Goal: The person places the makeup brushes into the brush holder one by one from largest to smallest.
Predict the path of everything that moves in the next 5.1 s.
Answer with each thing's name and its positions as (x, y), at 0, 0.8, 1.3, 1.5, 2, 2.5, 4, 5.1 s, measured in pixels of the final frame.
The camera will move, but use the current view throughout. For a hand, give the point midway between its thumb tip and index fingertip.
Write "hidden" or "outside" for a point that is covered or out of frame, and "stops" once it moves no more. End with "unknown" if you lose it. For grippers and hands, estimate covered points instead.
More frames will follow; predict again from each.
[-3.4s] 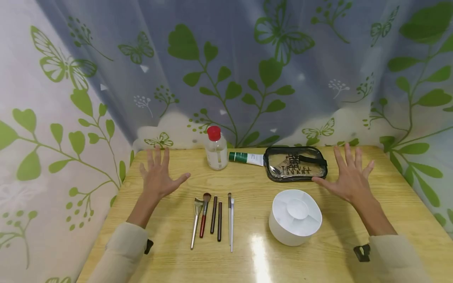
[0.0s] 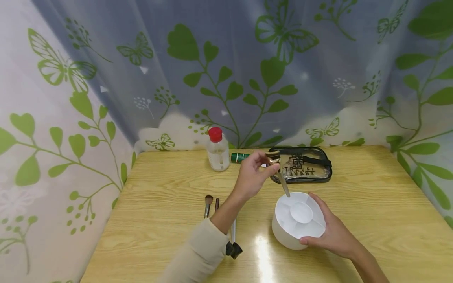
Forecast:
silver fan makeup brush: (280, 175) (287, 199) (282, 200) (286, 198) stops
red-handled makeup brush: (207, 208) (207, 208) (207, 208) (207, 208) (207, 208) (206, 219) (254, 194) (279, 211)
left hand: (273, 163) (283, 189) (274, 194) (258, 190) (217, 193) (210, 205) (253, 182) (276, 204)

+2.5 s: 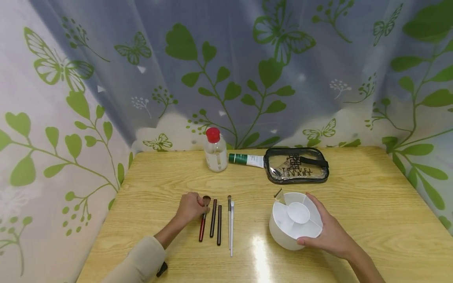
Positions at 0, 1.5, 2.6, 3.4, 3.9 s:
red-handled makeup brush: (203, 219) (252, 193) (276, 210) (286, 196) (286, 196)
left hand: (207, 206) (250, 182) (274, 205) (256, 199) (219, 194)

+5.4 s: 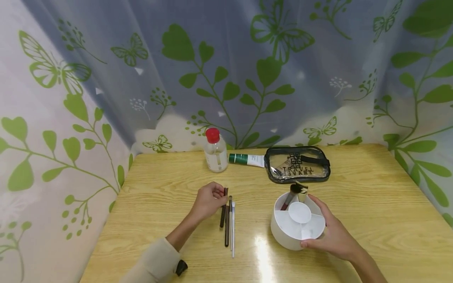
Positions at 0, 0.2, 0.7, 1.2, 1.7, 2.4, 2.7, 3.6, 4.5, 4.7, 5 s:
short dark makeup brush: (224, 208) (236, 204) (263, 200) (273, 205) (279, 217) (278, 214) stops
short dark makeup brush: (226, 227) (226, 227) (226, 227) (226, 227) (226, 227) (226, 227) (226, 227) (227, 226) (219, 223) (225, 219) (241, 212)
left hand: (227, 193) (236, 189) (255, 186) (266, 193) (273, 202) (275, 209) (259, 201) (228, 204) (226, 203) (232, 197) (243, 192)

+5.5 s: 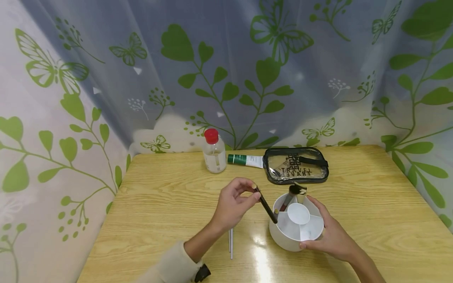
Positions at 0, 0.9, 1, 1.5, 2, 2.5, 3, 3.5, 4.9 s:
short dark makeup brush: (265, 204) (280, 223) (281, 225) (279, 222) (276, 210) stops
thin dark-tipped makeup brush: (229, 239) (229, 239) (229, 239) (229, 239) (229, 239) (229, 239) (228, 223) (218, 221) (257, 201)
left hand: (255, 189) (271, 209) (272, 212) (274, 217) (245, 201) (228, 195) (228, 204) (221, 207) (251, 184)
right hand: (299, 214) (299, 215) (299, 214) (299, 215) (301, 215) (308, 218) (306, 219) (304, 218) (301, 216)

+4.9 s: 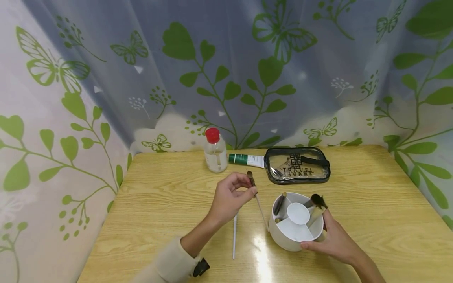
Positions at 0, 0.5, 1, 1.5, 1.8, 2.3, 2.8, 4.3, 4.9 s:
thin dark-tipped makeup brush: (258, 201) (274, 213) (275, 210) (282, 224) (285, 231) (285, 231) (280, 226) stops
left hand: (252, 184) (267, 195) (267, 195) (277, 215) (280, 223) (278, 222) (260, 217) (233, 215) (234, 209)

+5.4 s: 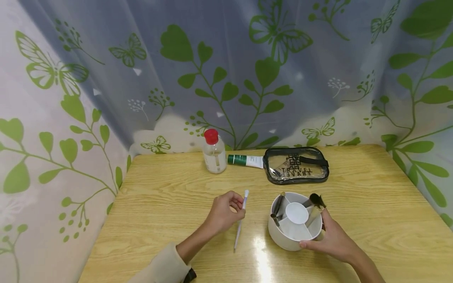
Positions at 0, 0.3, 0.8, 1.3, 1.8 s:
thin white makeup brush: (241, 220) (253, 214) (266, 213) (271, 219) (277, 227)
left hand: (243, 204) (252, 201) (258, 202) (264, 210) (271, 221)

